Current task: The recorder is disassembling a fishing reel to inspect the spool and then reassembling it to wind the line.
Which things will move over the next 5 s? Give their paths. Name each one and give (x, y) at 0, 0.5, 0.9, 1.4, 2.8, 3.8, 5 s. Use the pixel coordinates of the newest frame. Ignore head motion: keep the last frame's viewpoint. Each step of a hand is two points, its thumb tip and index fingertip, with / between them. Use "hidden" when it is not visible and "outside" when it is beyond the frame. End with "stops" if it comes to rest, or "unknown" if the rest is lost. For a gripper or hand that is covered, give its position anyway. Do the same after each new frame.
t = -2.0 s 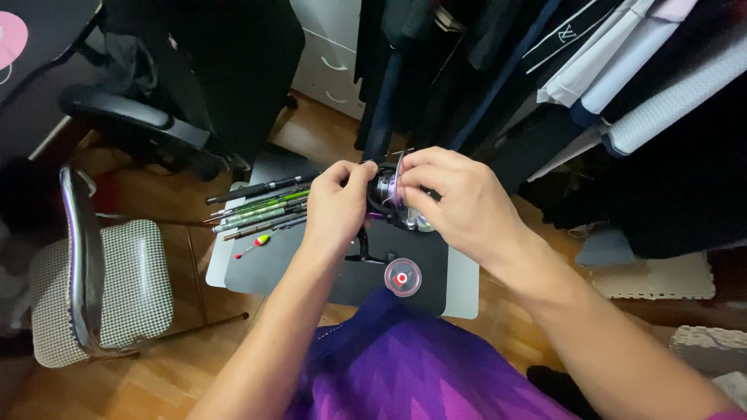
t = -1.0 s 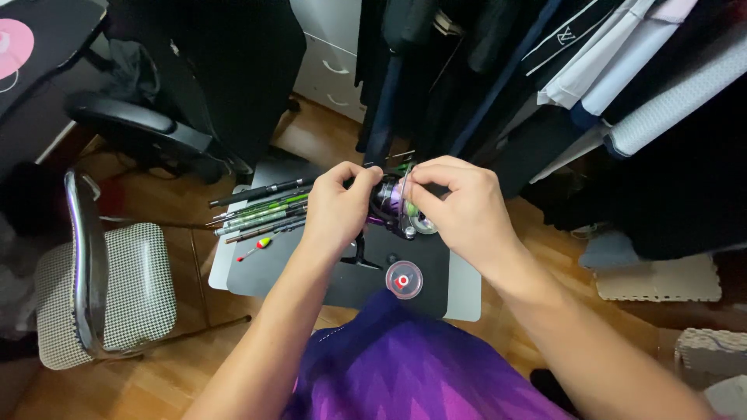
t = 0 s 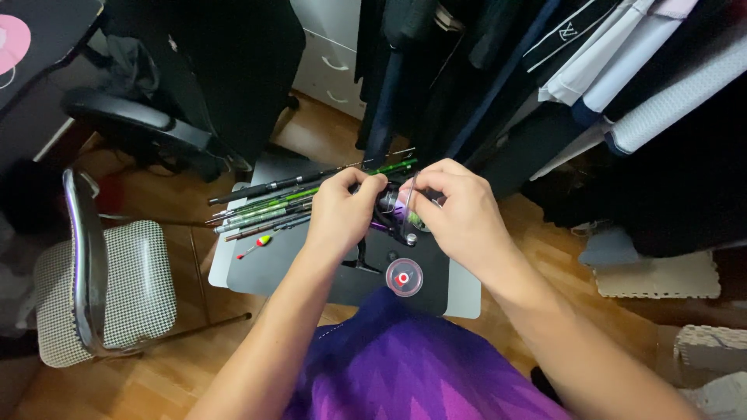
purple and black spinning reel: (389, 205) (385, 207) (384, 206) (385, 208) (373, 194) (386, 208) (383, 206)
left hand: (381, 176)/(376, 192) (370, 176)/(369, 194) (371, 176)/(368, 194) (376, 179)/(371, 199) (352, 170)/(363, 185) (372, 180)/(381, 200) (366, 179)/(368, 200)
right hand: (406, 195)/(409, 188) (400, 223)/(403, 193) (394, 212)/(399, 195) (398, 209)/(399, 200) (419, 233)/(410, 228) (458, 183)/(447, 186) (425, 232)/(412, 233)

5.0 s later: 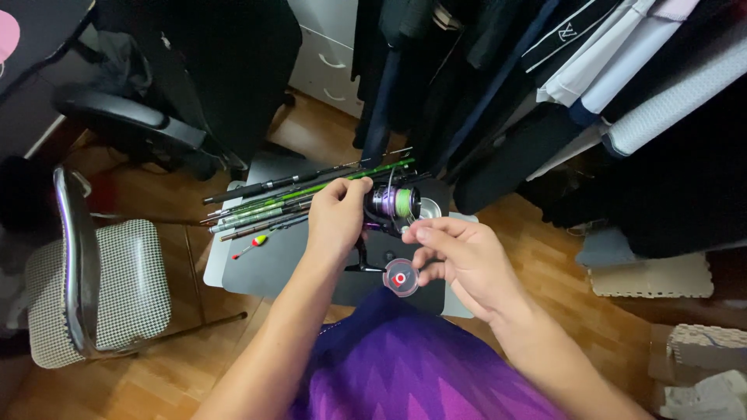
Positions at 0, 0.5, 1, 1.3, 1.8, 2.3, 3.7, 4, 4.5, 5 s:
purple and black spinning reel: (384, 205) (385, 203) (388, 203) (390, 210) (394, 231) (343, 209) (301, 181) (306, 173) (312, 174) (315, 174)
left hand: (367, 178)/(369, 199) (365, 179)/(375, 194) (375, 185)/(377, 199) (379, 187)/(388, 204) (403, 219)/(379, 223) (328, 187)/(338, 201) (273, 162)/(307, 180) (279, 155)/(309, 175) (287, 154)/(316, 172) (292, 155)/(316, 172)
right hand: (426, 232)/(413, 233) (431, 225)/(418, 221) (427, 228)/(420, 229) (424, 229)/(423, 237) (434, 219)/(434, 225) (415, 227)/(415, 231) (394, 270)/(401, 245) (394, 273)/(402, 251) (394, 273)/(400, 251) (398, 260)/(401, 253)

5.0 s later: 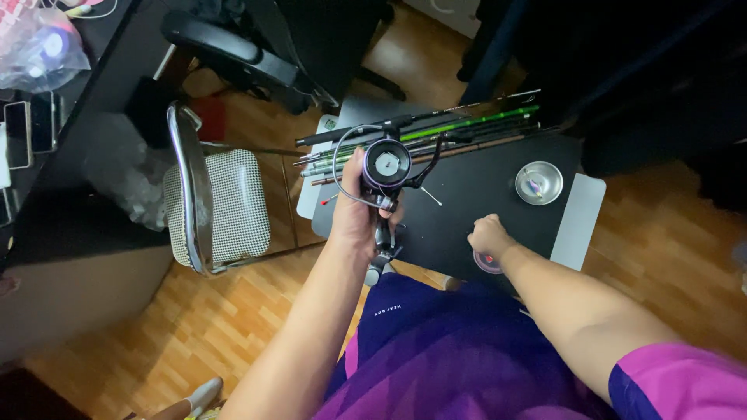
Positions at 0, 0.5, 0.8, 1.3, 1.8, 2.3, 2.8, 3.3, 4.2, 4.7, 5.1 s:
purple and black spinning reel: (385, 173) (387, 173) (402, 177) (406, 173) (438, 209) (453, 237) (447, 242) (450, 246) (452, 248) (443, 238) (445, 239)
black drag knob: hidden hidden hidden (472, 209) (649, 310) outside outside outside outside outside outside
left hand: (360, 150)/(386, 169) (360, 152)/(389, 171) (372, 153)/(399, 170) (378, 149)/(405, 167) (411, 186)/(435, 209) (429, 214)/(455, 239) (426, 217)/(446, 243) (432, 221)/(446, 238) (433, 222)/(444, 235) (427, 214)/(432, 228) (430, 216)/(429, 222)
right hand: (471, 237)/(476, 229) (481, 231)/(478, 221) (484, 226)/(481, 224) (469, 216)/(469, 202) (539, 213)/(551, 177) (494, 261)/(508, 226) (472, 273)/(488, 234) (473, 277)/(487, 232) (492, 275)/(505, 245) (498, 262)/(504, 230) (508, 260)/(513, 229)

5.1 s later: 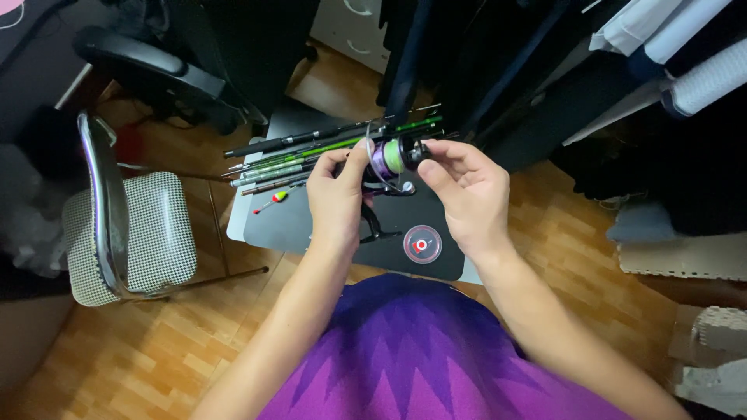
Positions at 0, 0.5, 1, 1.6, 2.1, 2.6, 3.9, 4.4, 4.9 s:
purple and black spinning reel: (378, 166) (386, 162) (388, 163) (376, 176) (376, 191) (378, 173) (377, 175) (376, 179) (376, 186)
black drag knob: (418, 153) (429, 150) (429, 151) (411, 165) (399, 178) (410, 162) (404, 163) (404, 168) (404, 175)
left hand: (364, 143)/(364, 156) (371, 140)/(364, 152) (373, 141)/(365, 155) (367, 147)/(369, 168) (366, 161)/(378, 192) (367, 144)/(368, 161) (363, 152)/(360, 173) (361, 158)/(357, 172) (364, 165)/(362, 177)
right hand: (426, 167)/(428, 144) (443, 161)/(442, 144) (439, 162)/(440, 142) (420, 185)/(422, 154) (409, 197)/(403, 165) (415, 156)/(422, 175) (413, 175)/(410, 150) (410, 168)/(407, 152) (412, 167)/(412, 158)

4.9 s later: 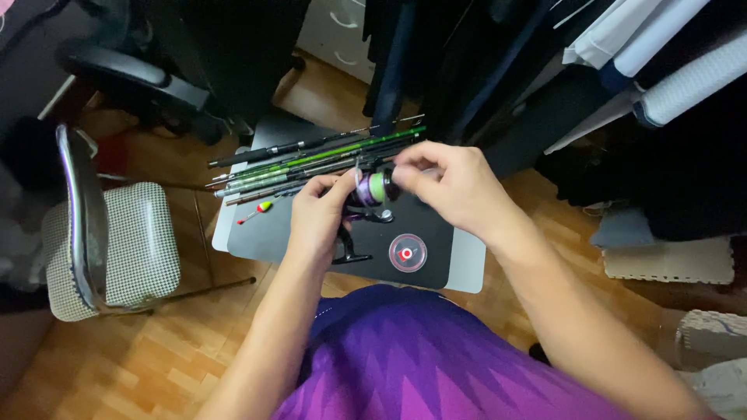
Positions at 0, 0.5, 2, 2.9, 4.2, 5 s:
purple and black spinning reel: (365, 194) (371, 189) (379, 187) (371, 183) (371, 191) (368, 193)
black drag knob: (393, 183) (398, 177) (409, 178) (398, 171) (396, 179) (395, 182)
left hand: (354, 173)/(352, 185) (359, 167)/(356, 183) (369, 167)/(360, 179) (357, 160)/(358, 177) (359, 165)/(366, 184) (354, 167)/(356, 185)
right hand: (401, 176)/(401, 167) (403, 168)/(406, 168) (417, 170)/(420, 195) (408, 186)/(406, 161) (408, 195)/(400, 166) (404, 197)/(399, 166)

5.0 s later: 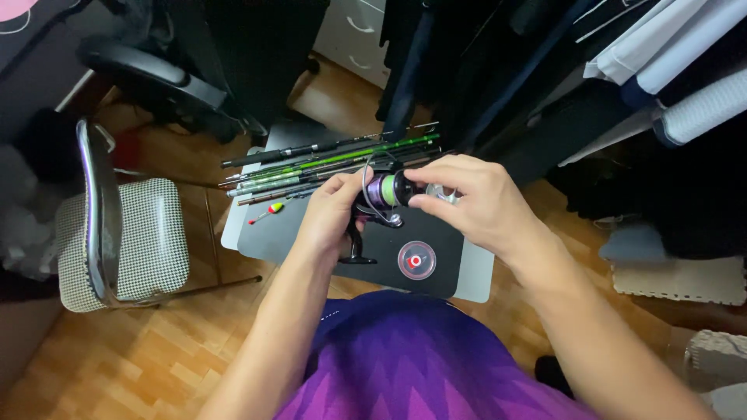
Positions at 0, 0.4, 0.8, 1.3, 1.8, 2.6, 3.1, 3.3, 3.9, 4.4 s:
right hand: (415, 202)/(412, 171) (415, 196)/(413, 168) (415, 198)/(423, 174) (412, 182)/(422, 186) (408, 211)/(403, 177) (423, 182)/(423, 212) (407, 198)/(418, 182) (410, 174)/(418, 175) (405, 184)/(417, 182) (411, 187)/(432, 192)

